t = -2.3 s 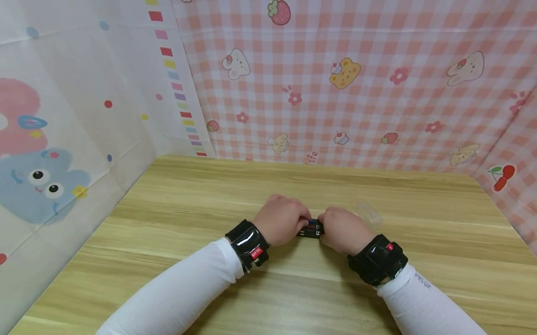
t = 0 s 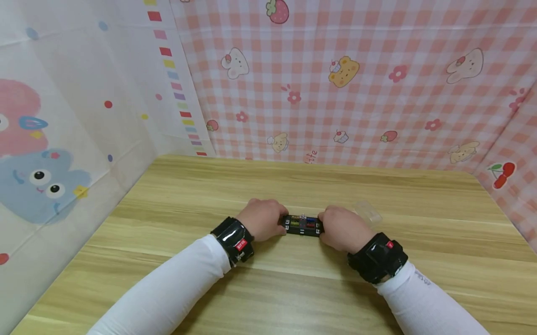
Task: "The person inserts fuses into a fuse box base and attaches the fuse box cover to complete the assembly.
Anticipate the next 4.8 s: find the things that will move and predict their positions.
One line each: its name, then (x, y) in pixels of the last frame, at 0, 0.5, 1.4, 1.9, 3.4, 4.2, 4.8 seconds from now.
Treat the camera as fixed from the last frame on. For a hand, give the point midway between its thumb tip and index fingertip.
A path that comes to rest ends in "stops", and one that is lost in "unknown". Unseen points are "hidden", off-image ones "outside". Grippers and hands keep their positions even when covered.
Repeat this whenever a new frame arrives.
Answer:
clear plastic fuse box cover: (368, 212) (366, 212) (364, 211) (364, 211) (356, 206) (333, 203) (319, 203)
right hand: (320, 230) (324, 212) (356, 205) (361, 207) (355, 200) (332, 200) (319, 203)

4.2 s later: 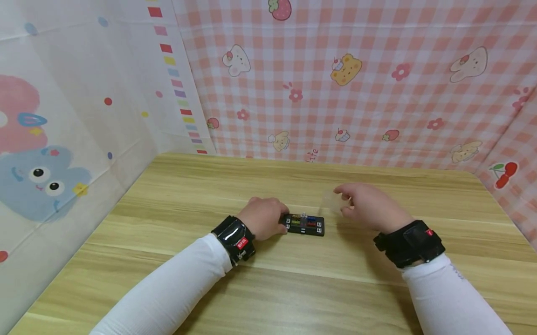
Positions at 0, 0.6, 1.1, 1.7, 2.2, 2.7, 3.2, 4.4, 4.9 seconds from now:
clear plastic fuse box cover: (335, 202) (321, 202) (313, 205) (308, 210) (305, 214) (303, 217) (302, 220) stops
right hand: (333, 199) (320, 202) (314, 206) (308, 209) (305, 212) (304, 216) (303, 218) (303, 221) (304, 222)

